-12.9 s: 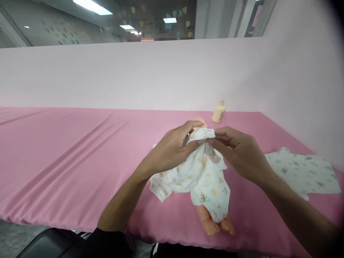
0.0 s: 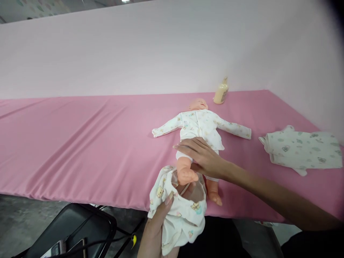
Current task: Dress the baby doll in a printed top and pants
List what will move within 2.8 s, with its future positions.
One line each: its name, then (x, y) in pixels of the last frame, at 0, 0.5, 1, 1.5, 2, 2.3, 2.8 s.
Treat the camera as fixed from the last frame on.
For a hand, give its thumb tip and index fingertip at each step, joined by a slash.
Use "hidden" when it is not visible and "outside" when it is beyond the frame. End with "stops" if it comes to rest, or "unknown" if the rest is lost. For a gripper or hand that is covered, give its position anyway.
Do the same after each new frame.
white printed baby pants: (178, 209) (182, 197) (182, 197) (180, 197) (185, 187) stops
left hand: (171, 194)/(173, 177) (179, 184)/(179, 168) (179, 183)/(182, 173) (178, 185)/(180, 176) (173, 182)/(177, 170) stops
right hand: (186, 164)/(175, 150) (184, 168)/(172, 161) (188, 204)/(187, 182) (191, 201)/(194, 199) (197, 174)/(193, 171) (188, 197)/(186, 176) (193, 187)/(189, 186)

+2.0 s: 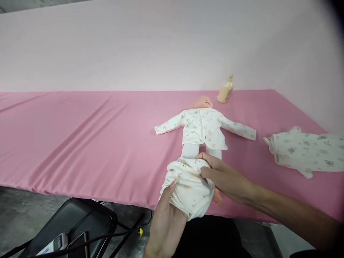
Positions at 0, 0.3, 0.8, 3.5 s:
left hand: (176, 181)/(180, 169) (175, 180)/(181, 169) (175, 181)/(182, 168) (137, 166)/(138, 163)
right hand: (202, 173)/(197, 170) (192, 197)/(189, 175) (197, 186)/(193, 186) (222, 185)/(222, 182)

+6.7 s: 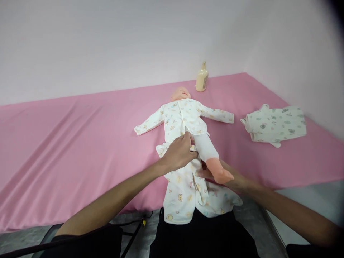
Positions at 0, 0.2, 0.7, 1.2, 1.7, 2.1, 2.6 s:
white printed baby pants: (191, 188) (192, 187) (193, 188) (194, 184) (193, 183) (190, 180) (182, 175)
left hand: (196, 153)/(193, 145) (199, 155)/(194, 145) (193, 158)/(187, 161) (198, 145)/(192, 148) (180, 147)/(174, 150) (175, 138)/(170, 143) (174, 136)/(172, 142)

